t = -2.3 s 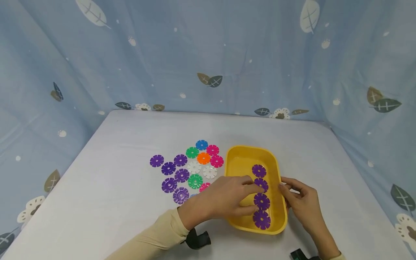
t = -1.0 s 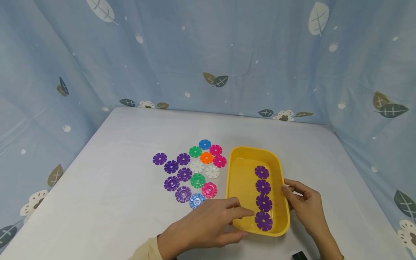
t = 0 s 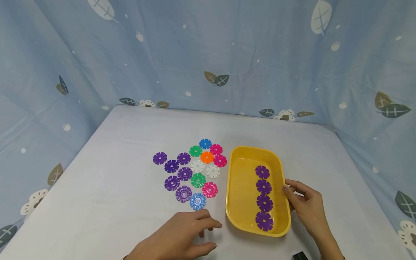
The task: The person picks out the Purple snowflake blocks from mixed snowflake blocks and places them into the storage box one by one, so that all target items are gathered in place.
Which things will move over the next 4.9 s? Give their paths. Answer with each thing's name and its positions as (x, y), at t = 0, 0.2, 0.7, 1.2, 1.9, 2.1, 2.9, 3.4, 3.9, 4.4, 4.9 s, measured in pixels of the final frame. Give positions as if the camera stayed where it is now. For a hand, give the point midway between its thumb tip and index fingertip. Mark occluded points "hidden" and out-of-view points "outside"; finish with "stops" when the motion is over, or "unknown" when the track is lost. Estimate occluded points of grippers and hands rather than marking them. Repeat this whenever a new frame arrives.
left hand: (219, 242) (211, 238) (191, 227) (172, 208) (153, 179) (151, 175) (153, 163) (154, 160) (157, 159) stops

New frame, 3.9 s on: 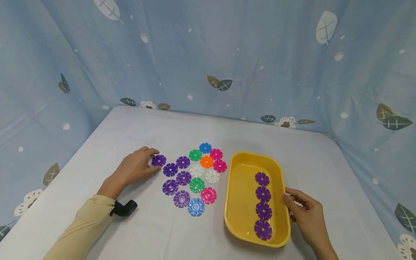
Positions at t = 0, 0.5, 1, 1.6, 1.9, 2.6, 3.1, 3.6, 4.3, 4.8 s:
purple snowflake block: (159, 161) (159, 161) (158, 160) (156, 162) (152, 165) (151, 176) (153, 186) (157, 198) (167, 215) (181, 219)
left hand: (156, 162) (158, 160) (157, 162) (156, 165) (153, 167) (152, 178) (154, 189) (159, 202) (170, 219) (184, 225)

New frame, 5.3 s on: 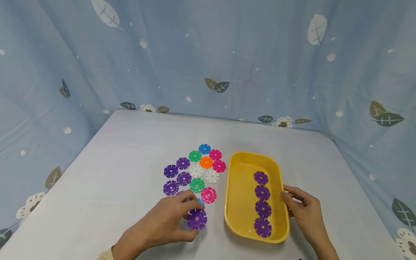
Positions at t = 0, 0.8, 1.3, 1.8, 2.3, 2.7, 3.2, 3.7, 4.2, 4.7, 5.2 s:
purple snowflake block: (197, 219) (216, 212) (223, 210) (231, 210) (241, 209) (247, 211) (249, 214) (247, 216) (245, 219) stops
left hand: (200, 225) (219, 219) (226, 216) (235, 216) (246, 215) (250, 217) (252, 221) (250, 224) (248, 228) (249, 229) (251, 227)

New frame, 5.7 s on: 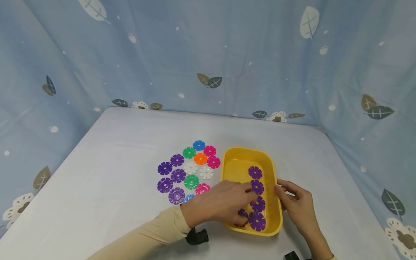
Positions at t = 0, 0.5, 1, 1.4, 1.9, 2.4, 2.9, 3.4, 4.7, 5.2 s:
left hand: (250, 217) (254, 219) (251, 223) (245, 231) (235, 242) (219, 241) (201, 234) (176, 218) (158, 191) (159, 189)

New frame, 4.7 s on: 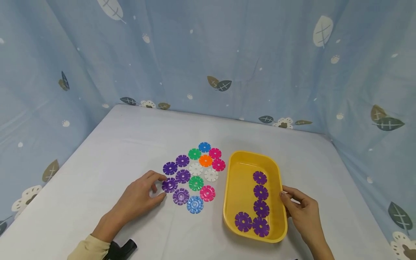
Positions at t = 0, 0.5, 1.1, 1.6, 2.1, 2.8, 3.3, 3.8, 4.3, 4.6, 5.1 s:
purple snowflake block: (170, 185) (170, 185) (169, 185) (170, 185) (169, 185) (166, 187) (162, 190) (161, 192) (163, 193) (165, 198) (168, 207)
left hand: (163, 190) (164, 189) (168, 188) (168, 187) (170, 187) (168, 190) (165, 193) (163, 196) (166, 196) (169, 201) (173, 211)

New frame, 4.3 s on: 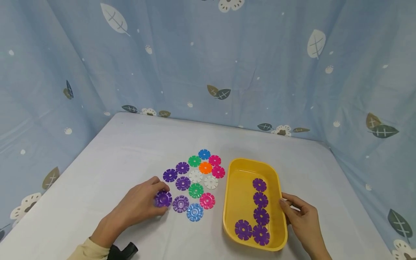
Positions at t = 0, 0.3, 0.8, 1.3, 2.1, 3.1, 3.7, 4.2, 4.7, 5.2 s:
purple snowflake block: (163, 199) (165, 204) (169, 212) (178, 219) (193, 228) (211, 229) (218, 226) (230, 220) (236, 213) (241, 207)
left hand: (166, 203) (169, 208) (172, 217) (181, 224) (198, 235) (215, 237) (222, 234) (234, 226) (241, 220) (245, 214)

